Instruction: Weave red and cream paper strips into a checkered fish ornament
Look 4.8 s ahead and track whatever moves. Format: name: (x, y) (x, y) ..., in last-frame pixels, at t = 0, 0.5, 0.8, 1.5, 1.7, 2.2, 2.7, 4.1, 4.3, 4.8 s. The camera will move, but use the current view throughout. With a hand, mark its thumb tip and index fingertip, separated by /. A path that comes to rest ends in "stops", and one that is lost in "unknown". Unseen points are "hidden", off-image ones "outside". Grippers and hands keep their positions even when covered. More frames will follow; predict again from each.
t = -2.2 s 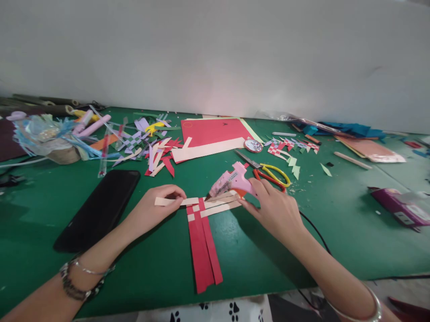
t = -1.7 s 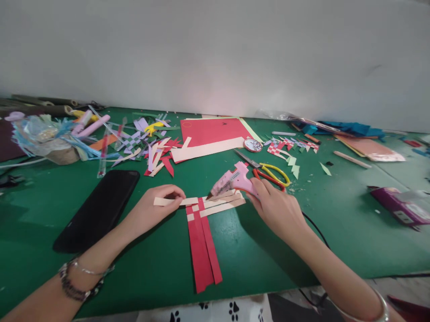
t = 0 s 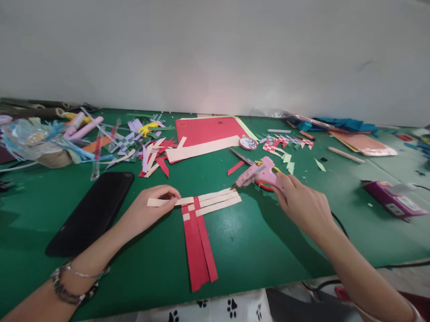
pink hot glue gun: (261, 173) (261, 172) (249, 169) (244, 168) (238, 168) (257, 167) (240, 168) (242, 166) (250, 164) (337, 179)
right hand: (275, 186)/(275, 180) (268, 189)/(276, 178) (262, 185)/(263, 170) (259, 181)/(258, 169) (253, 180)/(252, 168) (275, 176)/(273, 169) (257, 179)/(256, 170) (258, 176)/(256, 167) (266, 175)/(264, 167) (324, 186)/(335, 195)

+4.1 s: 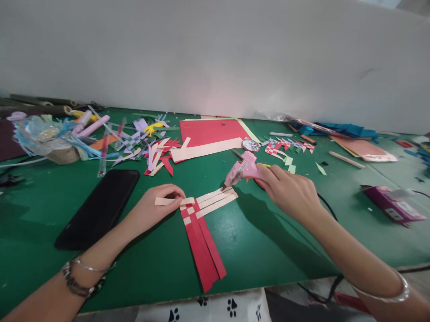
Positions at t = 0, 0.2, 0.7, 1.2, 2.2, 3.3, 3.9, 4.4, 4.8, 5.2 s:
pink hot glue gun: (246, 167) (253, 166) (337, 183) (338, 190) stops
left hand: (185, 197)/(184, 203) (184, 197)/(184, 203) (183, 194)/(182, 201) (188, 215)/(191, 191) (190, 208)/(195, 204) stops
right hand: (261, 178)/(259, 169) (269, 176)/(267, 169) (325, 189)/(335, 199) (199, 202)/(201, 169) (229, 181)/(225, 179) (206, 217)/(201, 204) (214, 214)/(211, 200) (221, 209)/(221, 197) (227, 206)/(227, 195) (222, 212)/(221, 194)

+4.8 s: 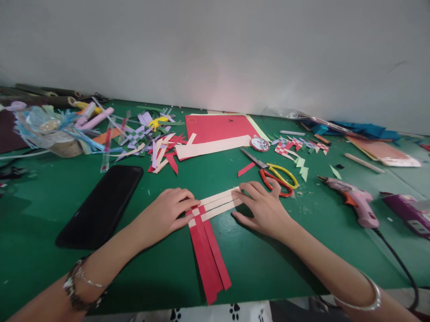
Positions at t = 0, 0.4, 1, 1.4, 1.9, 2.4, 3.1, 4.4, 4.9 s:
woven red and cream paper strips: (203, 224) (203, 223) (204, 223) (205, 225) (199, 199) (194, 211) (195, 212) (196, 205) (202, 206)
left hand: (194, 212)/(200, 206) (194, 212)/(201, 205) (197, 214)/(199, 202) (200, 217)/(203, 190) (209, 193)/(209, 183) (209, 214)/(204, 204) (212, 191)/(195, 203) (194, 180)/(185, 200) (159, 128)/(156, 126)
right hand: (234, 209)/(233, 197) (228, 215)/(227, 196) (232, 211)/(233, 196) (240, 197)/(236, 181) (218, 189)/(217, 195) (216, 199)/(219, 208) (208, 197)/(219, 206) (231, 179)/(247, 186) (234, 167)/(242, 179)

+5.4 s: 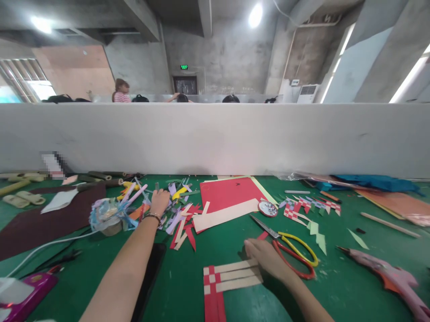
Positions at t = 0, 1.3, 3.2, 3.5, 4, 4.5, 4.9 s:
long translucent glue stick: hidden hidden hidden hidden hidden (187, 167) (178, 151)
bunch of purple and green paper scraps: (171, 213) (150, 212) hidden (174, 204) stops
left hand: (175, 199)/(174, 193) (146, 163)/(154, 159) unknown
right hand: (244, 240)/(250, 256) (244, 246)/(250, 258) stops

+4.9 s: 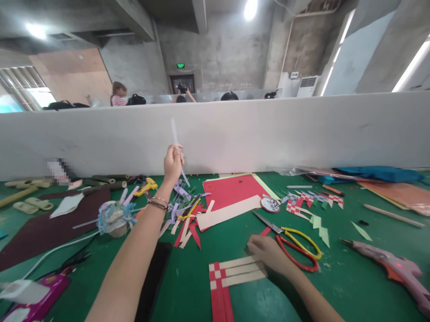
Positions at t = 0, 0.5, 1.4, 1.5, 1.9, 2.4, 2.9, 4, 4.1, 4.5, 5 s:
long translucent glue stick: (178, 152) (209, 182) (265, 185) (266, 184) (265, 183) (267, 182) (262, 184) (213, 211) (215, 211) (223, 212) (224, 213)
yellow and black utility knife: (191, 210) (193, 209) (195, 207) (195, 207) (195, 207) (196, 207) (191, 212) (204, 195) (206, 194) (213, 195) (212, 196)
left hand: (179, 147)/(187, 150) (217, 188)/(226, 183) (192, 221)/(196, 209) (195, 218)/(195, 210) (195, 217)/(195, 211) (195, 219)/(194, 212) (188, 216)/(190, 211) (206, 217)/(204, 203) (205, 216)/(203, 200) (216, 218)/(213, 218) (215, 214)/(209, 225)
right hand: (248, 244)/(252, 254) (212, 219)/(211, 207) (243, 193)/(239, 200) (243, 194)/(239, 202) (242, 195)/(239, 202) (242, 195)/(239, 202) (238, 199)/(236, 205) (201, 192)/(203, 197) (202, 194)/(206, 198) (211, 203)/(215, 206) (211, 205)/(213, 208)

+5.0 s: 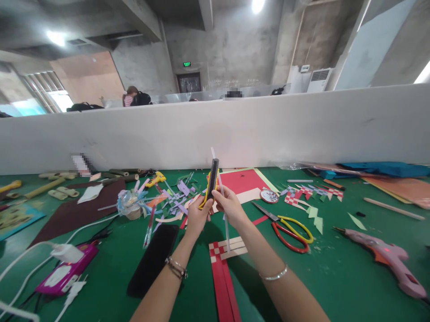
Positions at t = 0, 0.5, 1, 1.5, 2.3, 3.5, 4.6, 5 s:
pink hot glue gun: (386, 252) (386, 252) (386, 252) (386, 252) (386, 252) (254, 204) (236, 202) (236, 203)
woven red and cream paper strips: (222, 259) (222, 259) (222, 259) (223, 257) (223, 264) (216, 269) stops
long translucent glue stick: (222, 197) (222, 197) (235, 191) (225, 177) (380, 186) (271, 237) (297, 204) (294, 205)
yellow and black utility knife: (212, 182) (210, 182) (221, 181) (221, 176) (226, 187) stops
left hand: (214, 197)/(210, 208) (212, 197)/(210, 207) (215, 237)/(213, 227) (217, 268)/(220, 242) (217, 253)/(218, 248) (258, 228)/(255, 223) (239, 228)/(246, 231) (240, 227)/(246, 228)
right hand: (211, 189)/(214, 193) (210, 190)/(214, 195) (221, 181)/(221, 182) (220, 180)/(222, 177) (374, 188)/(354, 195) (259, 227)/(256, 229) (337, 214)/(327, 209) (351, 219)/(321, 212)

